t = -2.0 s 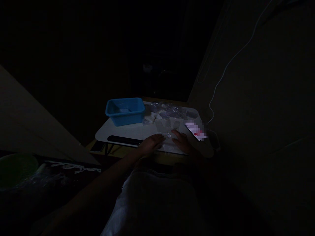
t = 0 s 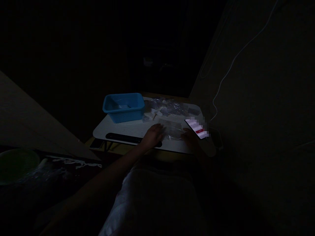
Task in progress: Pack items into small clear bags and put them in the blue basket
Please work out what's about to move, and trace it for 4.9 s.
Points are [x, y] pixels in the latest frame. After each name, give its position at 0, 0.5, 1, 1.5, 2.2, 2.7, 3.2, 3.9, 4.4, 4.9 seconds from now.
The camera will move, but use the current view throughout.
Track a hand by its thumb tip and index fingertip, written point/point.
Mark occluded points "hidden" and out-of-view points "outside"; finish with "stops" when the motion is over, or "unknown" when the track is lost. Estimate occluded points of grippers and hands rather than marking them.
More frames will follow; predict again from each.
right hand: [182, 135]/[180, 131] [184, 134]/[181, 130] [184, 133]/[182, 129] [183, 133]/[181, 129] [185, 133]/[183, 128] [161, 138]/[161, 131] [171, 138]/[175, 131] [173, 129]/[169, 124] [169, 132]/[172, 125] [164, 129]/[165, 122]

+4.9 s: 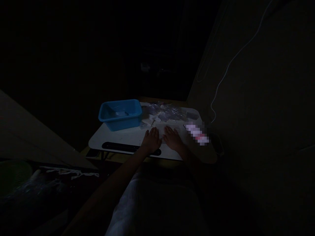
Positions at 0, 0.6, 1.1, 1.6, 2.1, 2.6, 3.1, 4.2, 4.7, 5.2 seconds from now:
left hand: [161, 138]/[158, 130] [161, 139]/[158, 130] [160, 138]/[156, 130] [160, 137]/[156, 130] [160, 137]/[156, 130] [170, 133]/[172, 131] [167, 134]/[164, 127] [162, 133]/[158, 126] [162, 133]/[158, 126] unknown
right hand: [163, 135]/[164, 128] [171, 134]/[175, 127] [171, 133]/[174, 127] [171, 133]/[174, 127] [171, 133]/[174, 127] [171, 133]/[174, 127] [171, 133]/[174, 127] [176, 132]/[178, 126] [167, 135]/[168, 128] [178, 133]/[175, 127]

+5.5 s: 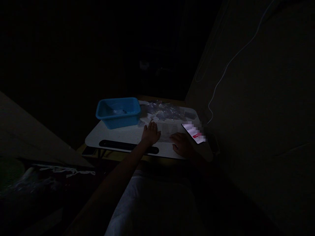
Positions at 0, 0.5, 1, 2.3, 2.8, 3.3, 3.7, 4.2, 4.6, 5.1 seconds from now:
clear plastic bag: [167, 132] [166, 131] [164, 133] [167, 140] [166, 141] [167, 142] [167, 140] [166, 141] [164, 140] [166, 139]
left hand: [160, 131]/[156, 124] [160, 131]/[156, 124] [158, 127]/[160, 125] [159, 137]/[160, 132] [158, 135]/[159, 132] [156, 134]/[157, 135] [153, 133]/[156, 133] [151, 133]/[157, 132] [152, 133]/[158, 133] [166, 137]/[167, 132]
right hand: [174, 144]/[168, 139] [171, 140]/[167, 137] [172, 138]/[169, 137] [177, 135]/[176, 136] [179, 138]/[177, 136] [176, 139]/[176, 140] [178, 137]/[176, 137] [178, 145]/[174, 138] [172, 140]/[168, 140] [169, 135]/[167, 135]

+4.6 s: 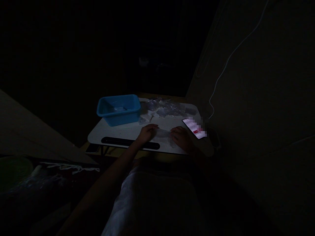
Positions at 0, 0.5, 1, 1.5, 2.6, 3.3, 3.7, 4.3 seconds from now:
left hand: [153, 130]/[158, 129] [167, 133]/[168, 129] [162, 130]/[163, 131] [155, 127]/[156, 129] [161, 136]/[163, 122] [154, 132]/[159, 127] [153, 131]/[158, 126] unknown
right hand: [172, 137]/[169, 136] [170, 131]/[167, 131] [170, 130]/[167, 131] [170, 131]/[168, 129] [164, 132]/[166, 124] [169, 137]/[166, 136] [169, 143]/[166, 140] [172, 146]/[168, 145]

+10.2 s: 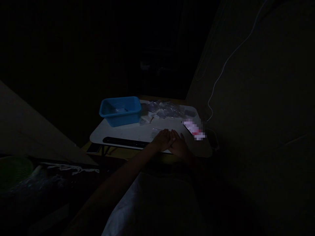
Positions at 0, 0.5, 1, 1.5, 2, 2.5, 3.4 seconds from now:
left hand: [174, 139]/[171, 132] [169, 138]/[165, 132] [163, 137]/[158, 129] unknown
right hand: [167, 144]/[169, 133] [165, 144]/[169, 133] [164, 145]/[169, 133] [165, 143]/[169, 133] [169, 130]/[171, 133] [168, 132]/[168, 133] [168, 133]/[169, 135]

